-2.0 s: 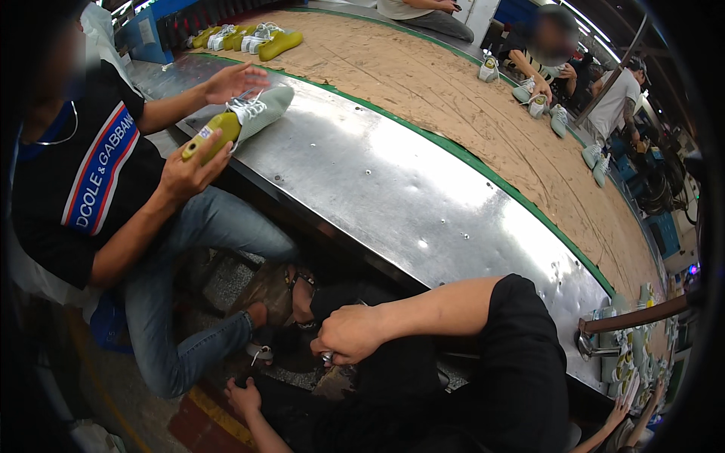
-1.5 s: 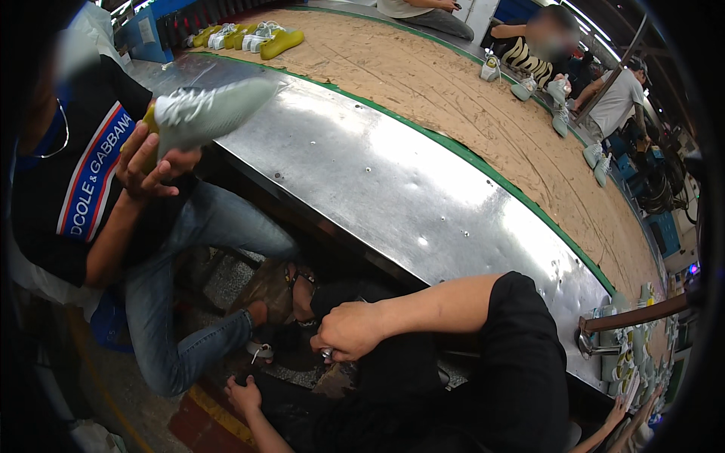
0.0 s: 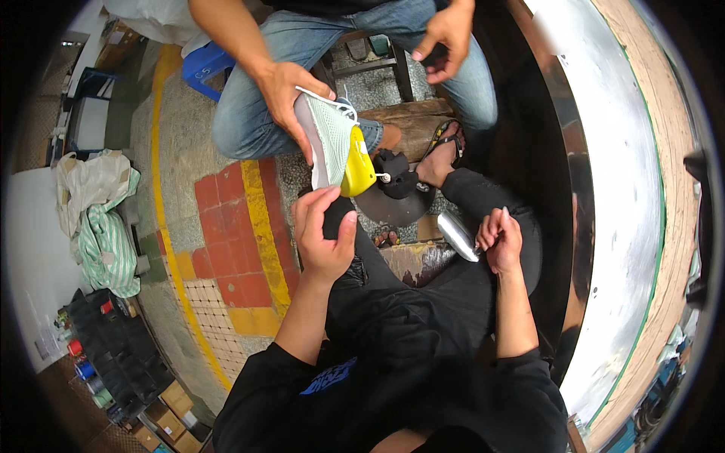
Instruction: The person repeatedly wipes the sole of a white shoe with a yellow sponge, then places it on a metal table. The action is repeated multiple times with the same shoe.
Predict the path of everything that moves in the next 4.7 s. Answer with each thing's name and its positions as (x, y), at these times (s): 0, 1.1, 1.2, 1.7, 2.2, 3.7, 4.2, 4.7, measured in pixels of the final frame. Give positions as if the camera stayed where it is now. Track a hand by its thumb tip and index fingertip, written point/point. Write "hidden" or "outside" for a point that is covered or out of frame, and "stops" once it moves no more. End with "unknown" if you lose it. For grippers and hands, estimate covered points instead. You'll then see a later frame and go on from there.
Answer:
steel shoehorn with tube handle: (459, 237) (396, 191) (398, 192) (393, 192) (379, 186) (640, 255) (639, 272) (639, 272)
pale green shoe on yellow last: (334, 142) (374, 122) (375, 124) (378, 121) (377, 122) (331, 181) (329, 179) (334, 186)
left hand: (351, 213)/(336, 189) (369, 131)/(371, 132) (369, 133)/(371, 135) (370, 129)/(373, 129) (384, 139)/(376, 141) (378, 203)/(376, 162) (380, 210)/(378, 178) (337, 212)/(302, 183)
right hand: (505, 209)/(494, 233) (438, 212)/(416, 221) (439, 216)/(417, 222) (426, 204)/(406, 214) (372, 214)/(374, 217) (605, 242)/(627, 227) (412, 181)/(400, 191) (422, 167)/(407, 179)

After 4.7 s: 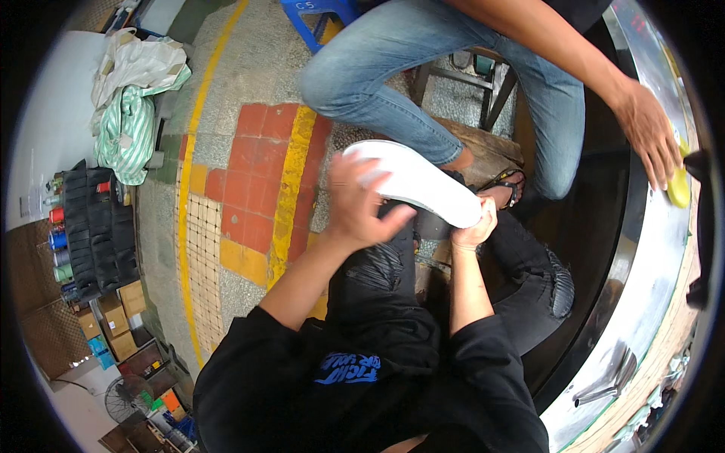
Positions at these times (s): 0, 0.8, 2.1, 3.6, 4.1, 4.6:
steel shoehorn with tube handle: (614, 377) (614, 377) (614, 377) (538, 300) (564, 286) (509, 337)
pale green shoe on yellow last: (412, 181) (424, 167) (640, 287) hidden hidden hidden
left hand: (405, 209)/(390, 167) (386, 121)/(384, 121) (342, 170)/(345, 165) (390, 191)/(383, 167) (397, 184)/(390, 162) (396, 198)/(386, 176)
right hand: (490, 202)/(471, 205) (486, 199)/(476, 200) (640, 300)/(650, 320) (520, 299)/(537, 305) (540, 283)/(555, 293) (513, 369)/(507, 358)

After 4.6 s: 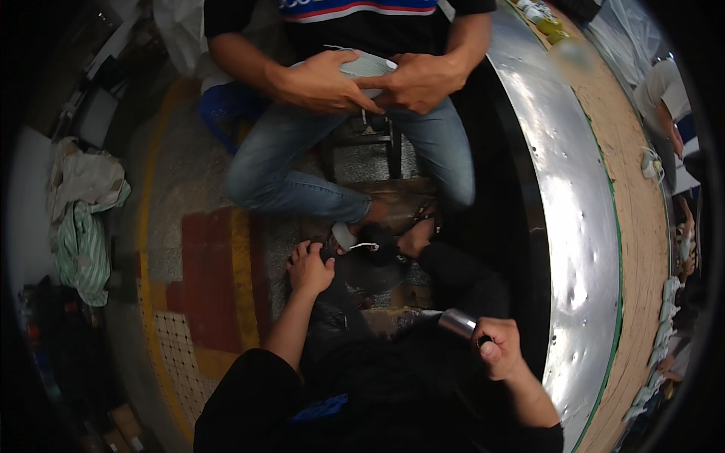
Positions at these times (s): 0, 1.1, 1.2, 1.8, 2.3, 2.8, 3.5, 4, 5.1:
steel shoehorn with tube handle: (462, 325) (432, 301) (424, 299) (381, 240) (377, 281) (396, 276) (592, 312) stops
pale green shoe on yellow last: (365, 70) (366, 197) (364, 195) (364, 193) (368, 200) (363, 200) (331, 231) (328, 245) (320, 228)
left hand: (331, 262)/(317, 247) (377, 246)/(375, 228) (371, 223)/(369, 214) (368, 199)/(364, 204) (375, 261)/(377, 240) (372, 260)/(389, 243) (364, 261)/(370, 226) (376, 254)/(379, 236) (273, 185)/(277, 179)
right hand: (480, 347)/(477, 346) (471, 284)/(454, 300) (462, 299)/(446, 313) (401, 264)/(392, 271) (382, 280)/(368, 288) (412, 284)/(421, 290) (484, 273)/(488, 261) (398, 244)/(390, 250) (377, 223)/(369, 227)

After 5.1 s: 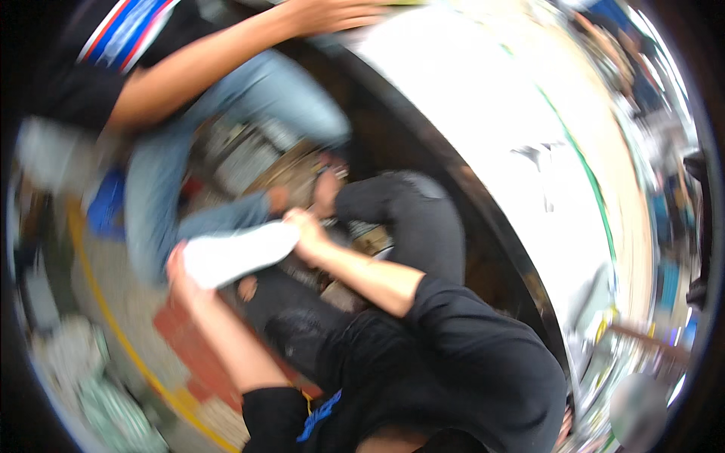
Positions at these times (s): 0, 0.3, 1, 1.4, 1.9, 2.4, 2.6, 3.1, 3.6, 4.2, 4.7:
steel shoehorn with tube handle: (537, 164) (537, 164) (537, 164) (537, 164) (537, 164) (537, 164) (522, 114) (413, 287) (341, 238) (362, 246) (319, 259)
pale green shoe on yellow last: (240, 253) (232, 213) (552, 196) (551, 22) (558, 23) (558, 23) (558, 23) (558, 23) (558, 23) (558, 23) hidden
pale green shoe on yellow last: hidden outside outside outside outside outside outside outside outside outside (251, 206)
left hand: (178, 248)/(180, 239) (90, 261)/(94, 204) (215, 254)/(208, 244) (193, 273)/(188, 265) (232, 273)/(228, 268) (251, 258)/(241, 253) (252, 257)/(242, 254) (248, 259)/(241, 255) (247, 259)/(240, 255) (265, 259)/(251, 254) (251, 181)/(257, 188)
right hand: (281, 213)/(278, 221) (325, 183)/(298, 166) (561, 248)/(573, 240) (568, 34)/(564, 38) (570, 194)/(566, 193) (545, 169)/(527, 155) (505, 156)/(504, 149) (399, 307)/(412, 295) (326, 252)/(347, 252) (362, 256)/(359, 242) (369, 247)/(364, 266)

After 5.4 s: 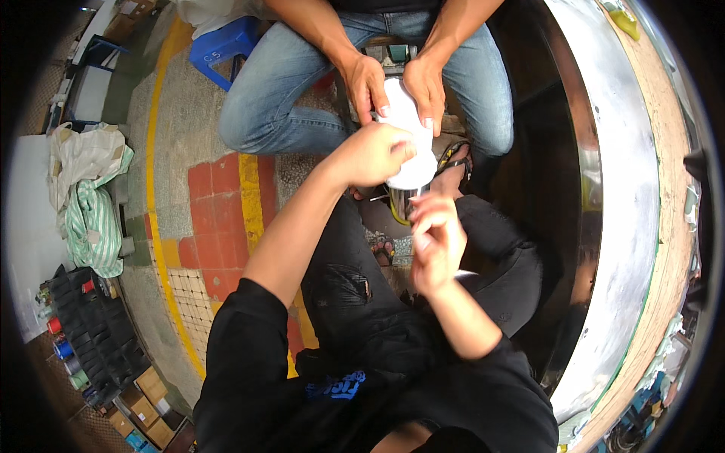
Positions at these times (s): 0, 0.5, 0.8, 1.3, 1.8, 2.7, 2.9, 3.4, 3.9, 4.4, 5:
steel shoehorn with tube handle: (406, 204) (398, 274) (402, 279) (459, 225) (630, 323) (620, 328) stops
pale green shoe on yellow last: (406, 136) (409, 149) (407, 148) (401, 154) (361, 199) (352, 185) (358, 189) (356, 184) (411, 219) (630, 299) hidden
left hand: (415, 151)/(406, 156) (388, 219)/(435, 194) (390, 221)/(424, 211) (407, 218)/(425, 207) (388, 212)/(407, 169) (413, 216)/(431, 169) (385, 213)/(368, 157) (304, 143)/(313, 136) (254, 97)/(277, 76) (477, 249)/(486, 230) (348, 231)/(345, 222)
right hand: (417, 237)/(416, 230) (389, 236)/(390, 236) (388, 231)/(393, 224) (453, 225)/(457, 210) (622, 330)/(640, 334) (430, 195)/(426, 199) (429, 189)/(426, 195) (430, 185)/(419, 191) (518, 166)/(467, 160) (604, 303)/(627, 297) (625, 194)/(629, 185)

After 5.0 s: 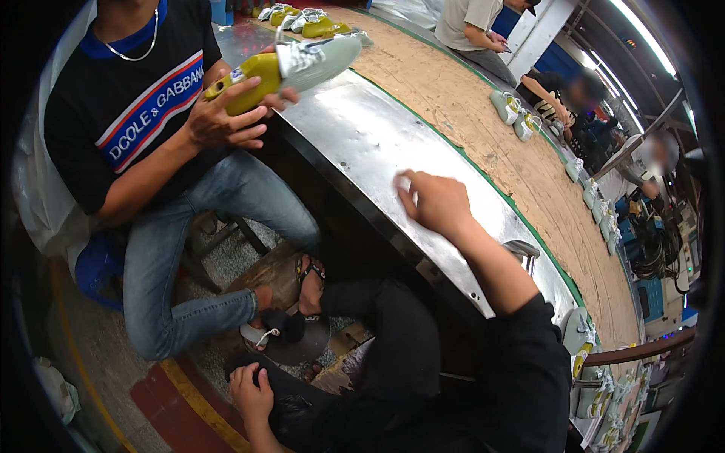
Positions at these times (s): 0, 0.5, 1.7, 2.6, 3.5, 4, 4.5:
steel shoehorn with tube handle: (523, 254) (524, 260) (360, 302) (295, 343) (269, 327) (309, 362) (308, 338)
pale green shoe on yellow last: (289, 70) (289, 70) (289, 70) (245, 294) (239, 293) (236, 308) (238, 305)
left hand: (263, 375)/(256, 370) (249, 362)/(230, 350) unknown
right hand: (409, 188)/(410, 178) (529, 284)/(523, 280) (384, 322)/(370, 320) (345, 328)/(327, 343) (288, 343)/(291, 344) (306, 367)/(301, 365) (297, 332)/(310, 337)

